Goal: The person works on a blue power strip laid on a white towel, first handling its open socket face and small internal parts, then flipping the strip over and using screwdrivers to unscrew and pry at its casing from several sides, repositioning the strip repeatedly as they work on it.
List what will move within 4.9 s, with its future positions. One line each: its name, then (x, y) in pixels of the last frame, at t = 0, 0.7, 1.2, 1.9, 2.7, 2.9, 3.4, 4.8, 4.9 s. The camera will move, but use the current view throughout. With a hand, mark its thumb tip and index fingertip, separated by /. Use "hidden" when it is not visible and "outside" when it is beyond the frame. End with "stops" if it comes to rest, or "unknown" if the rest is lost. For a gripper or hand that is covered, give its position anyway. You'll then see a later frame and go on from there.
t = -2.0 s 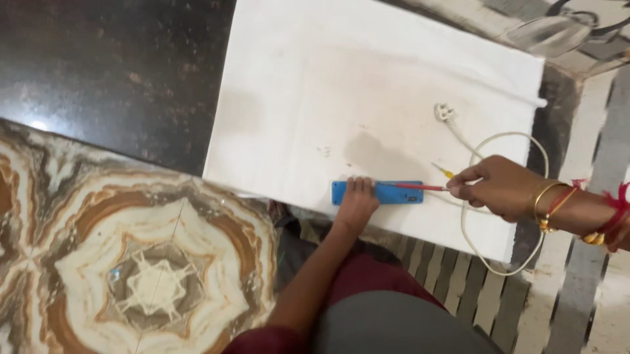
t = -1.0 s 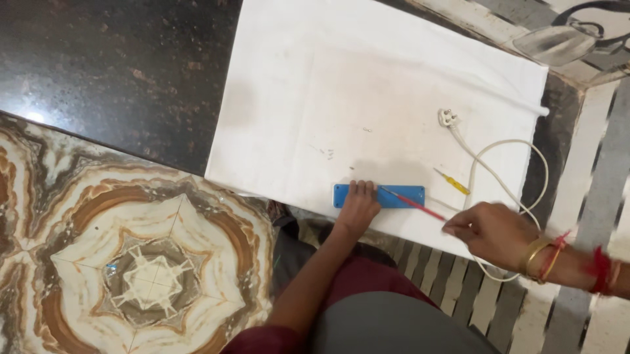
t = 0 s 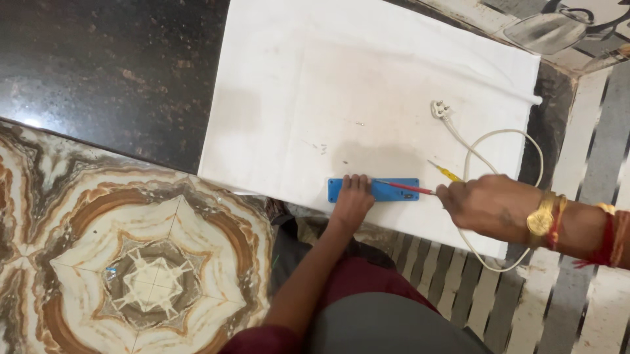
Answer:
blue power strip: (374, 190) (373, 188) (375, 191) (373, 188) (368, 187) (366, 186) (361, 185) stops
long red screwdriver: (431, 192) (428, 182) (428, 182) (432, 185) (444, 203) (445, 221) (462, 249) (451, 218) (452, 218)
left hand: (362, 199)/(362, 195) (363, 193)/(363, 178) (364, 200)/(365, 187) (359, 196)/(363, 178) (353, 194)/(360, 175) stops
right hand: (467, 204)/(444, 183) (458, 195)/(459, 172) (459, 193)/(449, 180) (474, 194)/(447, 174) (466, 206)/(469, 219) (474, 245)/(469, 237) (482, 274)/(492, 263) (478, 222)/(519, 220) (480, 221)/(521, 219)

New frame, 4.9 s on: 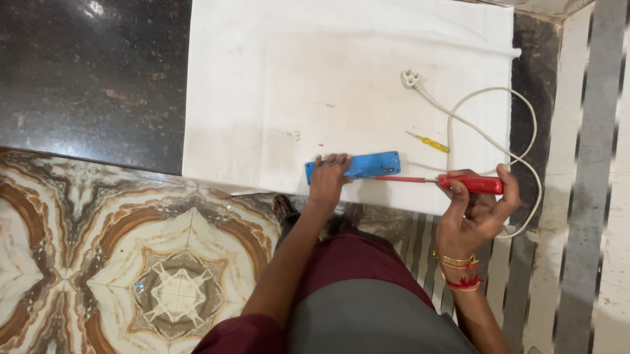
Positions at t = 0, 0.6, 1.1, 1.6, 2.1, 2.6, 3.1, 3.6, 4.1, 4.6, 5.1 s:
long red screwdriver: (429, 181) (426, 180) (427, 179) (427, 180) (408, 178) (396, 181) (390, 178) (389, 175) (384, 178) (390, 178) (388, 182)
right hand: (458, 180)/(498, 170) (454, 179)/(493, 167) (454, 176)/(494, 167) (454, 178)/(494, 168) (442, 181)/(461, 160) (422, 185)/(426, 166) (405, 182)/(415, 165) (407, 180)/(412, 164) (389, 179)/(396, 158) (393, 182)/(416, 170) (402, 189)/(413, 173)

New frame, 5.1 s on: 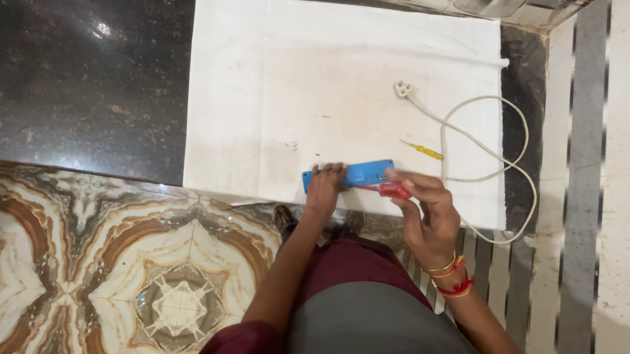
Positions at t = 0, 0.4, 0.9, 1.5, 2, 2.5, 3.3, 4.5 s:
long red screwdriver: (381, 189) (384, 188) (378, 192) (384, 182) (387, 180) (383, 183) (391, 246) (378, 259)
left hand: (345, 188)/(345, 167) (345, 187)/(345, 166) (341, 190)/(346, 168) (336, 180)/(341, 159) (335, 179)/(339, 158) (340, 186)/(344, 164) (342, 199)/(344, 173) (338, 198)/(336, 176)
right hand: (395, 195)/(405, 179) (395, 188)/(411, 174) (383, 197)/(402, 187) (390, 181)/(403, 163) (383, 179)/(397, 157) (414, 192)/(406, 186) (425, 295)/(410, 258) (398, 287)/(393, 287)

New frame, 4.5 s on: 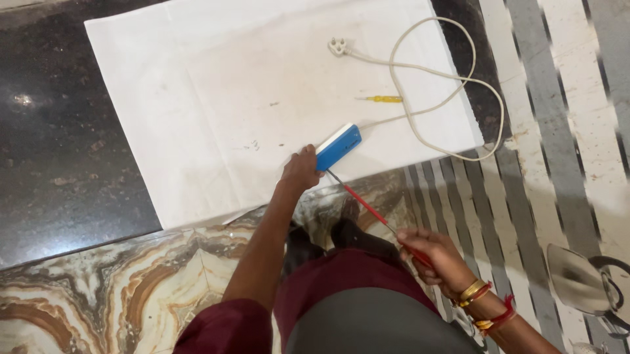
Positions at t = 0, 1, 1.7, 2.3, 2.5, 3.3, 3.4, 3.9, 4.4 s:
long red screwdriver: (379, 218) (376, 210) (375, 216) (375, 207) (374, 209) (370, 209) (369, 208) (374, 204) (375, 202)
right hand: (406, 236)/(402, 237) (400, 242)/(402, 221) (400, 234)/(393, 230) (402, 243)/(399, 220) (407, 225)/(405, 225) (396, 246)/(387, 221) (393, 235)/(393, 218) (397, 233)/(405, 218) (405, 233)/(394, 211)

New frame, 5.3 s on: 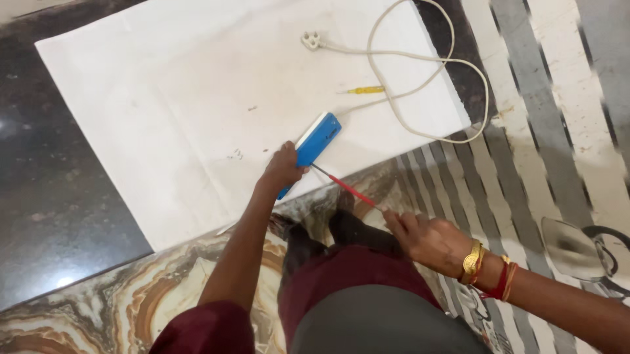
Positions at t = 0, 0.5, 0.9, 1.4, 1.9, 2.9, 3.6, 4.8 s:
blue power strip: (306, 153) (308, 155) (306, 152) (309, 155) (301, 148) (293, 150) (305, 152) (315, 154)
long red screwdriver: (366, 200) (363, 199) (365, 194) (365, 197) (367, 201) (370, 176) (364, 182) (362, 181)
left hand: (307, 170)/(292, 150) (309, 172)/(293, 154) (308, 168)/(292, 147) (309, 172)/(292, 153) (307, 164)/(288, 137) (296, 165)/(282, 148) (310, 171)/(294, 156) (314, 161)/(305, 150)
right hand: (414, 231)/(393, 209) (394, 213)/(390, 213) (395, 223)/(392, 200) (386, 222)/(381, 206) (396, 210)/(407, 229) (398, 201)/(390, 187) (386, 201)/(383, 186) (389, 200)/(387, 184)

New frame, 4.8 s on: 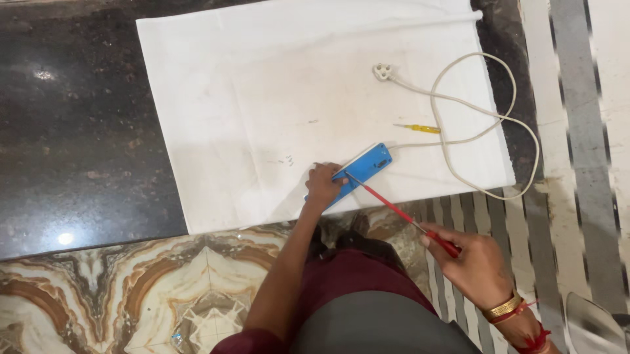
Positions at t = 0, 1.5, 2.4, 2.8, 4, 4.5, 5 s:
long red screwdriver: (402, 214) (406, 218) (398, 221) (396, 218) (392, 226) (398, 230) (392, 222)
left hand: (346, 181)/(340, 169) (342, 182)/(335, 168) (342, 181)/(338, 168) (339, 178)/(339, 165) (334, 179)/(332, 164) (333, 183)/(331, 168) (334, 178)/(332, 163)
right hand: (425, 239)/(425, 223) (429, 243)/(426, 229) (432, 267)/(415, 233) (430, 265)/(415, 236) (430, 276)/(415, 245) (431, 253)/(421, 257) (432, 267)/(418, 240)

